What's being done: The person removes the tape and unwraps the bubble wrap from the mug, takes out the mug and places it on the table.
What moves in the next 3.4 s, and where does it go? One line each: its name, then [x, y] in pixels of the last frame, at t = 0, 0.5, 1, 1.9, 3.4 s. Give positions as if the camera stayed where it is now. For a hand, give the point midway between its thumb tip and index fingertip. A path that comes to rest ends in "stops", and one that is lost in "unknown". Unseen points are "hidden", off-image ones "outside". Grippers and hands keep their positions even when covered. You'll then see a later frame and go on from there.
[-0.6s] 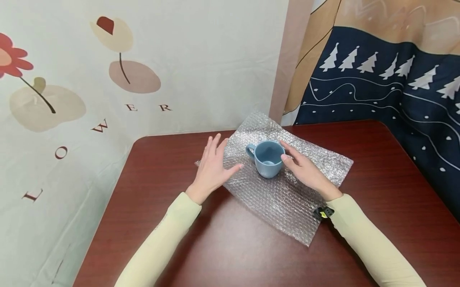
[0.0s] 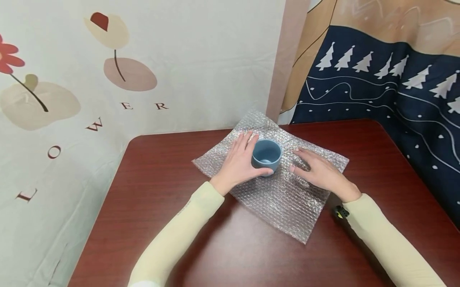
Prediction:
blue ceramic mug: [267, 157] [269, 156] [269, 157] [243, 155] [177, 177]
left hand: [258, 152] [267, 150] [267, 150] [241, 150] [171, 171]
right hand: [286, 161] [289, 174] unknown

